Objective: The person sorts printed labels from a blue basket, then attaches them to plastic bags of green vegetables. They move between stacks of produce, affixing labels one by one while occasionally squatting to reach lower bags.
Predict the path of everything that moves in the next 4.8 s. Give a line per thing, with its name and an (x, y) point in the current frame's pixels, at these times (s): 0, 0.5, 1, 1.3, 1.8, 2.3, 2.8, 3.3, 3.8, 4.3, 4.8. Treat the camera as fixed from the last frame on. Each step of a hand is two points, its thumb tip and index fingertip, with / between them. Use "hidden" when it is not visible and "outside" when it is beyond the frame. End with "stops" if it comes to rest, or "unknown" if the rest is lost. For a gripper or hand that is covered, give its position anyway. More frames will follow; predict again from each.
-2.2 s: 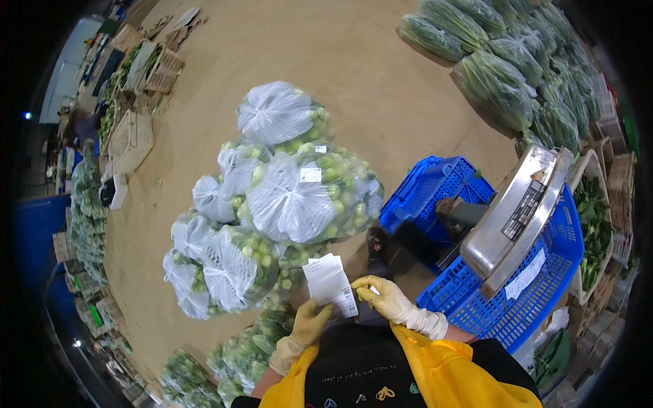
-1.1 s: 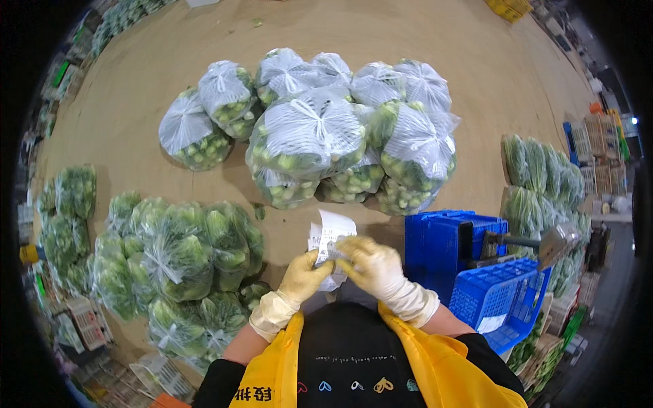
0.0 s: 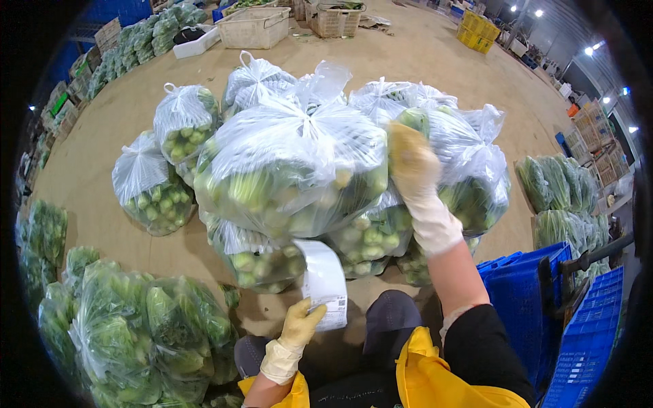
bunch of white printed label strips: (323, 286) (315, 313) (312, 297) (316, 312) (321, 309) (312, 315) (309, 311) (309, 310) (306, 299) (289, 295) (291, 286)
white printed sticker: hidden hidden hidden hidden hidden (331, 271) (349, 228) (357, 222) (358, 229) stops
white label backing paper: hidden hidden hidden hidden hidden (347, 277) (367, 253) (371, 253) (360, 269) (340, 311) (356, 313)
left hand: (323, 310)/(328, 302) (312, 324)/(315, 314) (311, 301)/(314, 290) (306, 300)/(314, 298) (309, 301)/(317, 305) (291, 298)/(297, 295) (289, 297)/(297, 294) (287, 297)/(295, 293) (290, 299)/(300, 296) (287, 298)/(294, 292) (298, 304)/(302, 297)
right hand: (384, 155)/(378, 146) (377, 162)/(347, 141) (355, 229)/(345, 209) (319, 307)/(311, 295) (330, 316)/(319, 304) (347, 268)/(347, 266) (363, 227)/(361, 217) (360, 239)/(355, 231) (344, 269)/(340, 258) (346, 289)/(351, 286) (346, 292)/(342, 282)

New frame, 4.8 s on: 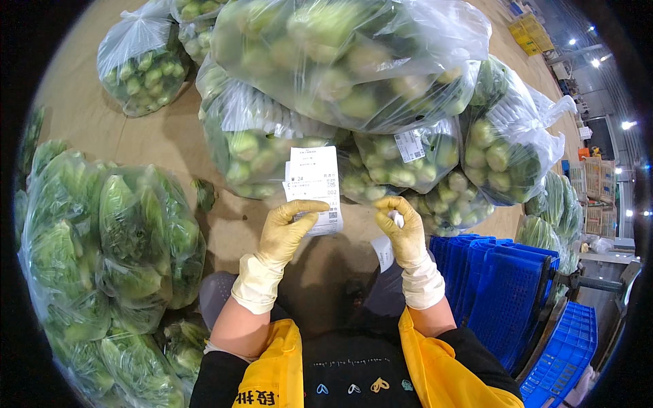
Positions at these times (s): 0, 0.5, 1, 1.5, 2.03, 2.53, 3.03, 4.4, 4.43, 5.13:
bunch of white printed label strips: (313, 191) (331, 206) (348, 214) (322, 253) (293, 186) (286, 186) (314, 215) (322, 223) (324, 225) (315, 225)
white label backing paper: (386, 247) (357, 254) (365, 251) (388, 217) (401, 195) hidden hidden (326, 111) (325, 111) (309, 135)
left hand: (316, 218)/(325, 209) (318, 215)/(329, 206) (338, 233)/(345, 224) (337, 252)/(335, 240) (279, 212)/(281, 205) (276, 212)/(279, 203) (310, 224)/(315, 207) (312, 240)/(315, 231) (313, 243)/(315, 234) (309, 246)/(309, 242)
right hand: (379, 217)/(379, 203) (353, 211)/(347, 207) (370, 201)/(367, 196) (347, 250)/(345, 240) (365, 190)/(366, 180) (358, 205)/(360, 185) (346, 208)/(343, 200) (283, 133)/(274, 117) (266, 132)/(254, 114) (272, 149)/(254, 109)

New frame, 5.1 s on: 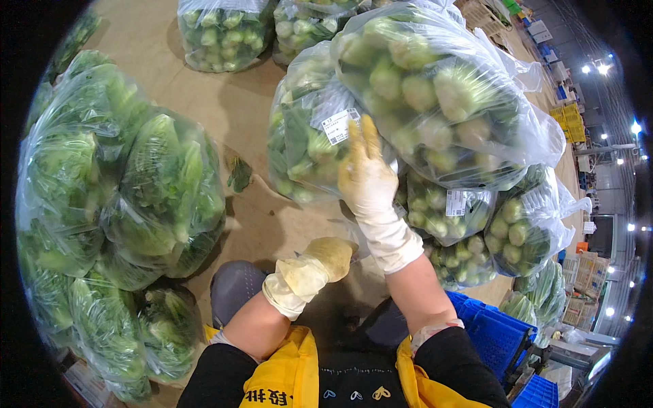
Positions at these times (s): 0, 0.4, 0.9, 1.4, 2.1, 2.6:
bunch of white printed label strips: (355, 245) (360, 237) (369, 235) (363, 249) (352, 257) (353, 266)
white printed sticker: hidden hidden hidden hidden (353, 183) (285, 146)
white label backing paper: (394, 166) (399, 175) (412, 205) (426, 240) (374, 230) hidden
left hand: (344, 262)/(342, 258) (341, 258)/(347, 254) (375, 239)/(380, 230) (363, 225)/(371, 236) (368, 301)/(363, 300) (381, 317)/(383, 312)
right hand: (352, 164)/(355, 121) (360, 177)/(344, 149) (388, 242)/(395, 223) (376, 248)/(376, 232) (371, 186)/(370, 177) (282, 133)/(287, 134)

